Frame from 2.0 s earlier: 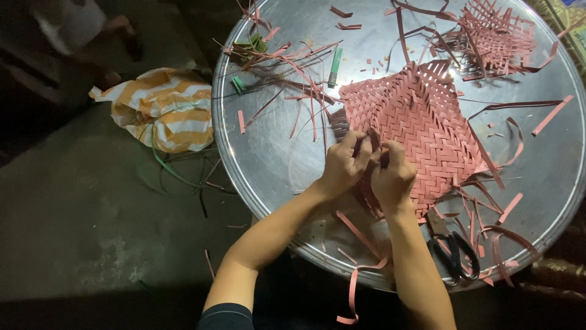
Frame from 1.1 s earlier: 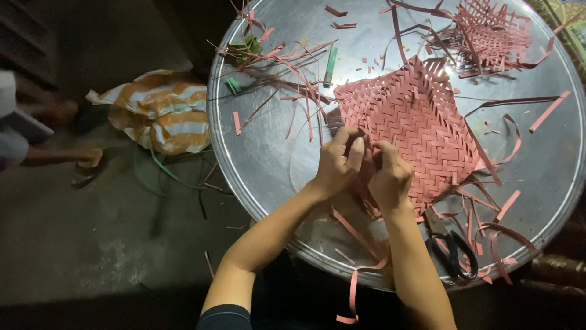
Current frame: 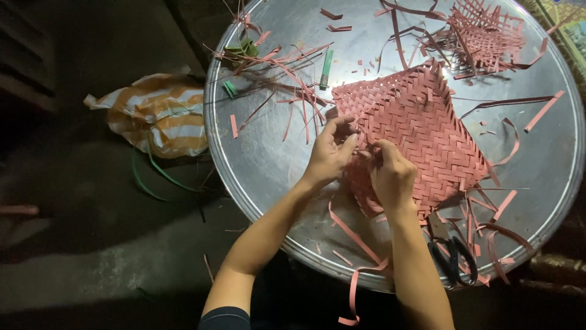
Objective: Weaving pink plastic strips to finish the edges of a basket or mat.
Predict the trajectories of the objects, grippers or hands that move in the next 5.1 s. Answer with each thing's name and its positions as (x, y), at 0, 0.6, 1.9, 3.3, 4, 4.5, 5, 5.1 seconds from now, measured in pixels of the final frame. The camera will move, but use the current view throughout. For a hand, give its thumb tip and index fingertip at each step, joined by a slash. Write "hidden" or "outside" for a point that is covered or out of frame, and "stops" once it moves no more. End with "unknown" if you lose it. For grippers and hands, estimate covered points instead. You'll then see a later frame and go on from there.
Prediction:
pink herringbone woven panel: (412, 138) (407, 139) (400, 134) (367, 145) (390, 138) (386, 138) (397, 144) (400, 144)
pink open-weave panel: (375, 124) (371, 126) (364, 135) (347, 187) (378, 193) (384, 200) (390, 202) (388, 202)
thin pink lacing strip: (359, 151) (342, 177) (265, 90) (334, 104) (318, 98) (328, 76) (341, 91) (331, 108)
left hand: (354, 134)/(352, 115) (356, 118)/(358, 117) (298, 3)/(301, 10) (313, 126)/(308, 114) (352, 122)/(349, 106) (343, 119)/(343, 107) (347, 125)/(351, 116) (345, 122)/(348, 113)
right hand: (364, 151)/(374, 147) (355, 154)/(368, 149) (349, 148)/(361, 141) (349, 37)/(341, 75) (306, 30)/(310, 67) (334, 22)/(339, 57) (357, 56)/(342, 60) (373, 47)/(354, 63)

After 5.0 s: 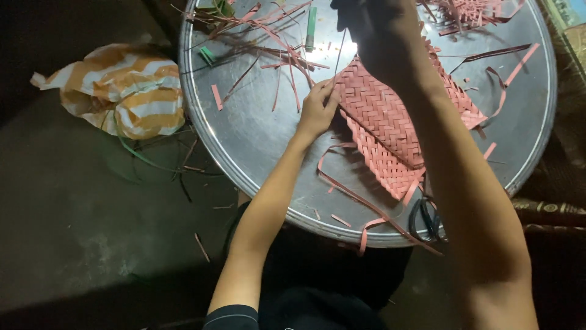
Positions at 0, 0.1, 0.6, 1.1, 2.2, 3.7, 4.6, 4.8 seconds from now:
pink herringbone woven panel: (398, 105) (395, 106) (397, 95) (405, 93) (404, 107) (411, 106) stops
pink open-weave panel: (386, 165) (385, 165) (394, 170) (394, 170) (387, 178) hidden hidden hidden
thin pink lacing strip: (341, 50) (332, 69) (479, 98) (324, 115) (300, 175) (389, 177) (411, 173) (414, 170)
left hand: (338, 89)/(341, 79) (337, 86)/(338, 77) (397, 117)/(401, 81) (324, 135)/(330, 124) (355, 167)/(353, 177) (377, 188)/(385, 182) (407, 177)/(412, 176) (412, 174)/(418, 172)
right hand: (358, 9)/(343, 13) outside/(355, 17) (450, 83)/(433, 97) (409, 144)/(400, 145) (412, 181)/(405, 169) (417, 175)/(430, 169) (421, 174)/(433, 164) (422, 179)/(432, 167)

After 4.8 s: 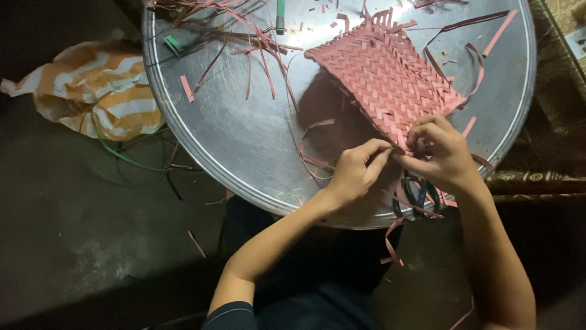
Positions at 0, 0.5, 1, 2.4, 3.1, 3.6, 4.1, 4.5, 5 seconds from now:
pink herringbone woven panel: (385, 82) (383, 82) (389, 79) (372, 67) (366, 56) (366, 51) (364, 45) stops
pink open-weave panel: hidden hidden (393, 146) (423, 108) (415, 100) (437, 73) stops
thin pink lacing strip: (390, 148) (398, 152) (405, 158) (410, 175) (409, 145) (391, 118) (382, 101) (380, 101) (387, 101)
left hand: (388, 153)/(394, 150) (398, 158)/(400, 157) (396, 149)/(394, 151) (373, 120)/(377, 117) (374, 105)/(377, 103) (369, 102)/(374, 100) (372, 98)/(373, 95) stops
right hand: (400, 157)/(409, 144) (401, 157)/(411, 147) (409, 141)/(409, 135) (441, 152)/(432, 152) (415, 143)/(408, 138) (398, 123)/(395, 122) (382, 105)/(376, 110) (381, 105)/(375, 112) (386, 108)/(383, 109)

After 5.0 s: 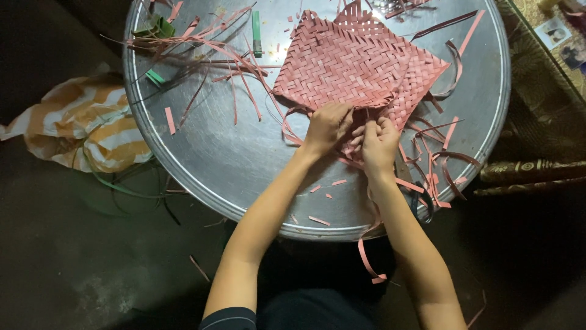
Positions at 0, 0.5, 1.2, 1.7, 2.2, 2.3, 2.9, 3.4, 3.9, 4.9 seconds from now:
pink herringbone woven panel: (342, 62) (342, 62) (341, 63) (341, 63) (342, 63) (343, 63) (343, 65) (345, 69) (344, 74) (348, 82)
thin pink lacing strip: (368, 115) (366, 115) (368, 115) (367, 116) (368, 116) (368, 116) (376, 124) (372, 126) (400, 87) hidden
left hand: (353, 112)/(353, 112) (354, 113)/(354, 110) (353, 113)/(355, 109) (354, 115)/(355, 109) (355, 115)/(357, 108) (358, 117)/(359, 109) (370, 117)/(371, 106) (370, 117)/(374, 115) (387, 91)/(398, 80) (404, 121)/(410, 106)
right hand: (368, 122)/(365, 123) (365, 122)/(360, 125) (368, 121)/(366, 128) (368, 119)/(364, 124) (367, 119)/(365, 124) (368, 118)/(365, 123) (370, 117)/(368, 113) (393, 122)/(386, 109) (380, 120)/(391, 108) (362, 159)/(365, 158)

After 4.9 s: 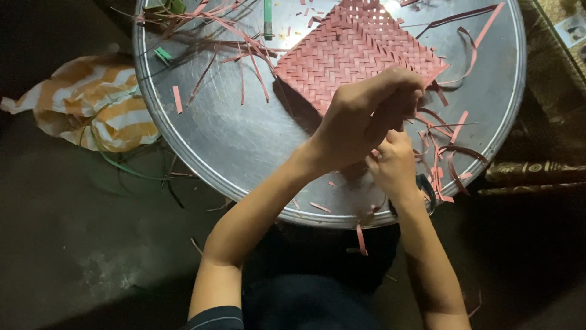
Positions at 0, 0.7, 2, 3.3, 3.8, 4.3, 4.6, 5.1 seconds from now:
pink herringbone woven panel: (359, 69) (360, 72) (365, 71) (366, 81) stops
pink open-weave panel: (427, 66) (427, 66) (436, 63) (441, 59) stops
thin pink lacing strip: hidden hidden (454, 108) (413, 102) (393, 131) (378, 126) stops
left hand: (414, 104)/(422, 89) (394, 127)/(403, 128) (360, 122)/(351, 119) (365, 134)/(359, 127) (366, 137)/(359, 129) stops
right hand: (368, 148)/(371, 147) (376, 144)/(382, 147) (435, 116)/(413, 115) (412, 129)/(412, 112) (388, 130)/(387, 131) (386, 129)/(387, 136) (390, 131)/(389, 142) (388, 132)/(387, 137)

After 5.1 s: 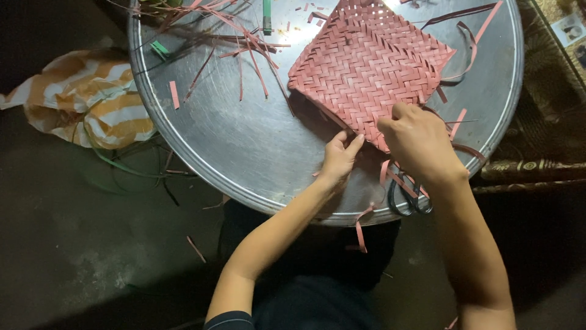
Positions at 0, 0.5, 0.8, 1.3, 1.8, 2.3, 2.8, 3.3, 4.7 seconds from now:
pink herringbone woven panel: (366, 77) (366, 75) (367, 74) (363, 75) (358, 72) (354, 68) (276, 82) (241, 96) (257, 119)
pink open-weave panel: (442, 56) (443, 57) (442, 58) (433, 66) (430, 77) (428, 73) (354, 72) stops
thin pink lacing strip: (379, 124) (382, 127) (382, 124) (399, 117) (410, 122) (404, 148) (382, 140) (381, 140) (366, 164)
left hand: (363, 136)/(359, 126) (361, 133)/(360, 126) (360, 131)/(363, 128) (353, 126)/(347, 124) (349, 128)/(313, 106) (375, 126)/(377, 82) (327, 121)/(319, 103) (266, 145)/(248, 137) (323, 145)/(332, 130)
right hand: (387, 129)/(386, 134) (383, 128)/(386, 131) (382, 127)/(383, 127) (402, 114)/(400, 109) (437, 103)/(432, 103) (426, 132)/(426, 135) (393, 128)/(398, 133) (392, 137)/(391, 135) (405, 184)/(408, 186)

